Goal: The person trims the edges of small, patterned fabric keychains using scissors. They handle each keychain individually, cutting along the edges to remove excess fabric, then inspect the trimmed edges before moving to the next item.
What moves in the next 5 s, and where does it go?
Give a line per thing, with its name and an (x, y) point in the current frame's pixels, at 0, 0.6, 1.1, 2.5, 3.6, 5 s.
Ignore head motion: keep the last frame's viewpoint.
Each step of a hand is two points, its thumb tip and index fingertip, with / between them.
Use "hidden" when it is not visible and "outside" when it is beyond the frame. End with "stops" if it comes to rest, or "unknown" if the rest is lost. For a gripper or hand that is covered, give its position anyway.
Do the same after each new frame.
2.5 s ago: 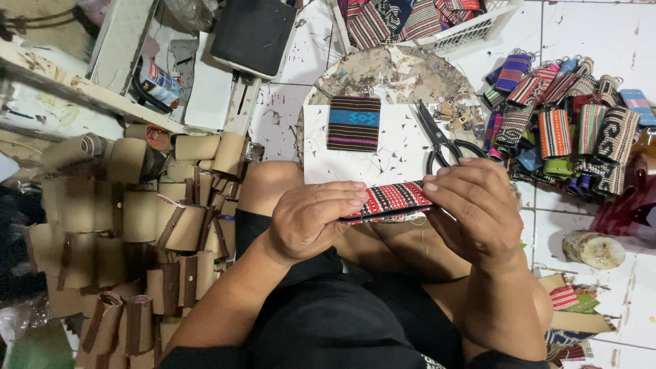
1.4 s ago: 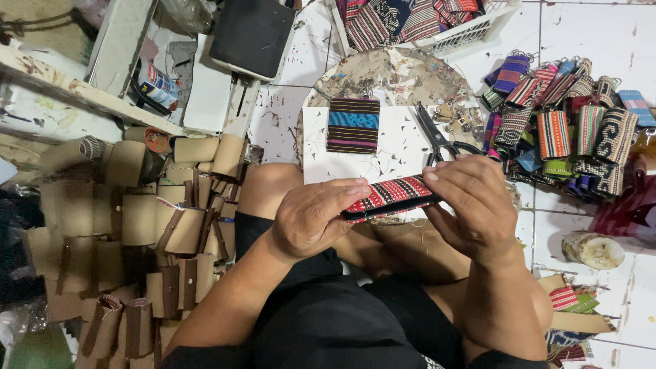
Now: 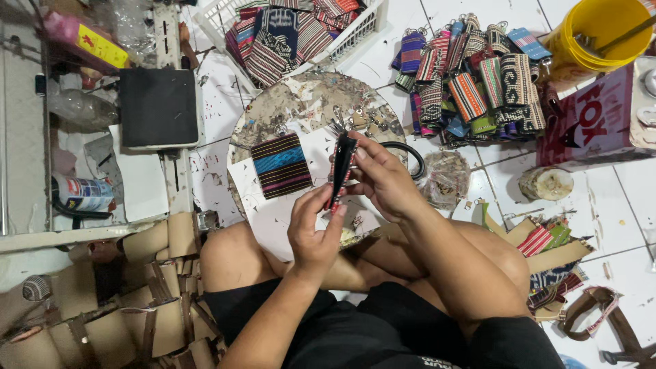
red patterned fabric keychain: (341, 170) (329, 207) (309, 199) (455, 80) stops
black and blue striped fabric keychain: (281, 166) (281, 166) (281, 166) (279, 163) (320, 202) (248, 208)
left hand: (341, 206)/(327, 186) (314, 208)/(316, 192) (294, 189)/(285, 178) (289, 179)/(244, 161) (253, 197)/(251, 185) (251, 218)/(244, 204)
right hand: (359, 153)/(350, 136) (323, 218)/(326, 219) (328, 220)/(326, 204) (412, 108)/(420, 103) (340, 193)/(331, 197) (383, 178)/(389, 154)

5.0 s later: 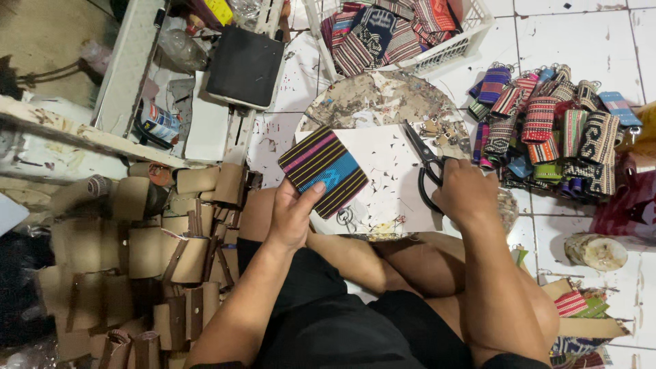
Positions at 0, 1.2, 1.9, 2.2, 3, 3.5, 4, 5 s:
black and blue striped fabric keychain: (323, 171) (325, 198) (340, 207) (338, 207) (354, 213) (353, 215) (315, 200) (332, 212)
black scissors: (427, 159) (389, 183) (389, 189) (391, 191) (421, 179) (422, 177) (377, 197) (379, 190)
left hand: (324, 180)/(320, 167) (322, 211)/(323, 181) (337, 224)/(343, 201) (334, 225)/(342, 202) (322, 210)/(319, 172) (346, 208)/(340, 194) (304, 183)/(304, 175) (323, 194)/(324, 183)
right hand: (438, 191)/(450, 171) (395, 198)/(412, 183) (392, 207)/(409, 192) (393, 200)/(407, 192) (384, 214)/(391, 195) (383, 210)/(391, 192) (388, 208)/(399, 194) (390, 197)/(397, 190)

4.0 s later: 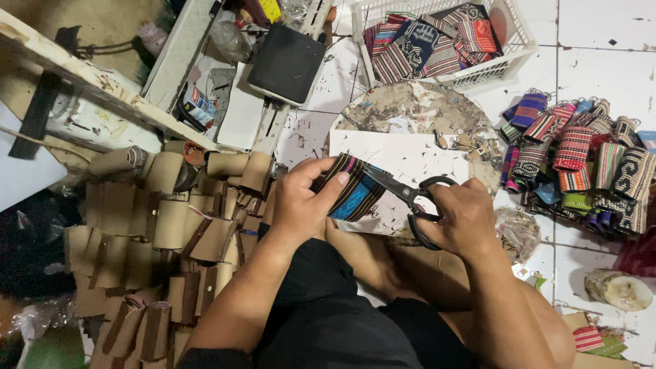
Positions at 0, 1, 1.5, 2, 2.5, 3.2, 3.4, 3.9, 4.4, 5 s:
black and blue striped fabric keychain: (352, 189) (365, 203) (389, 219) (399, 250) (402, 234) (403, 216) (343, 179) (282, 161) (309, 167) (316, 172)
black scissors: (409, 195) (410, 189) (479, 166) (464, 169) (499, 171) (480, 164) (494, 160) (396, 193) (397, 190) (426, 185)
left hand: (344, 171)/(344, 163) (358, 184)/(360, 175) (343, 184)/(357, 161) (373, 217)/(382, 208) (363, 203)/(370, 199) (403, 252)/(415, 178) (350, 195)/(352, 151) (277, 180)/(280, 118) (313, 188)/(313, 127) (255, 194)/(318, 122)
right hand: (417, 208)/(429, 196) (419, 199)/(427, 193) (423, 203)/(433, 187) (425, 220)/(427, 199) (438, 217)/(445, 193) (432, 197)/(436, 182) (457, 182)/(453, 172) (400, 213)/(418, 198) (402, 203)/(422, 195) (410, 197)/(424, 188)

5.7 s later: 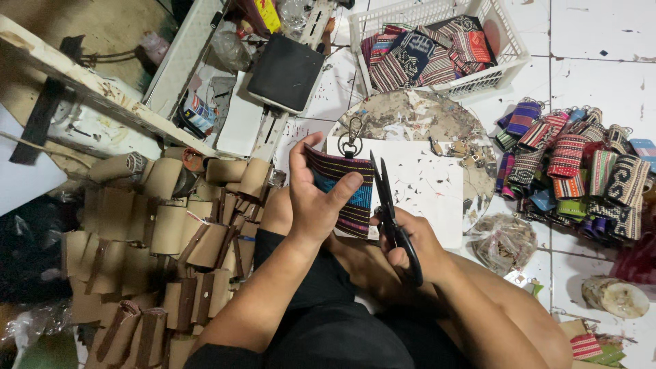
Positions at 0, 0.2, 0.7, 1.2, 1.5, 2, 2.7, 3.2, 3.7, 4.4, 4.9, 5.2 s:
black and blue striped fabric keychain: (339, 190) (339, 189) (331, 187) (319, 186) (316, 188) (318, 189) (349, 216) (361, 244) (340, 206) (381, 196) (363, 191) (366, 196)
black scissors: (387, 215) (387, 215) (389, 216) (396, 221) (398, 225) (400, 226) (441, 180) (403, 216) (409, 230) (466, 179) (491, 177) (421, 197)
left hand: (359, 178)/(320, 138) (363, 179)/(315, 136) (352, 179)/(300, 134) (350, 190)/(295, 129) (346, 198)/(296, 126) (344, 205)/(310, 130) (346, 177)/(357, 181) (397, 199)/(389, 202) (358, 146)/(355, 149) (356, 164)/(312, 143) (357, 197)/(357, 183) (361, 201)/(362, 184)
right hand: (393, 261)/(374, 228) (392, 264)/(374, 230) (390, 264)/(380, 231) (399, 269)/(396, 232) (401, 273)/(400, 236) (402, 278)/(402, 237) (443, 224)/(407, 200) (452, 229)/(382, 252) (426, 235)/(412, 258) (410, 209)/(423, 188) (453, 199)/(440, 180) (410, 215)/(401, 185)

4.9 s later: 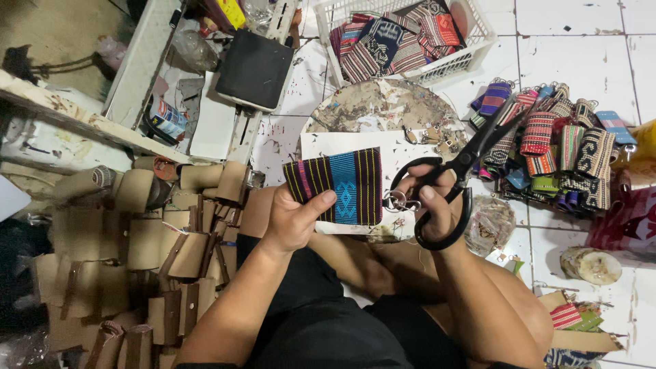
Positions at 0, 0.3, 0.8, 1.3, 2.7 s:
black and blue striped fabric keychain: (337, 187) (340, 192) (345, 193) (345, 195) (319, 183)
black scissors: (463, 162) (396, 187) (396, 192) (397, 189) (436, 168)
left hand: (332, 194)/(330, 179) (335, 197)/(335, 180) (339, 197)/(339, 182) (339, 197)/(337, 178) (309, 185)/(310, 165)
right hand: (428, 186)/(415, 168) (386, 207)/(375, 177) (382, 224)/(375, 184) (379, 224)/(378, 195) (414, 207)/(396, 185)

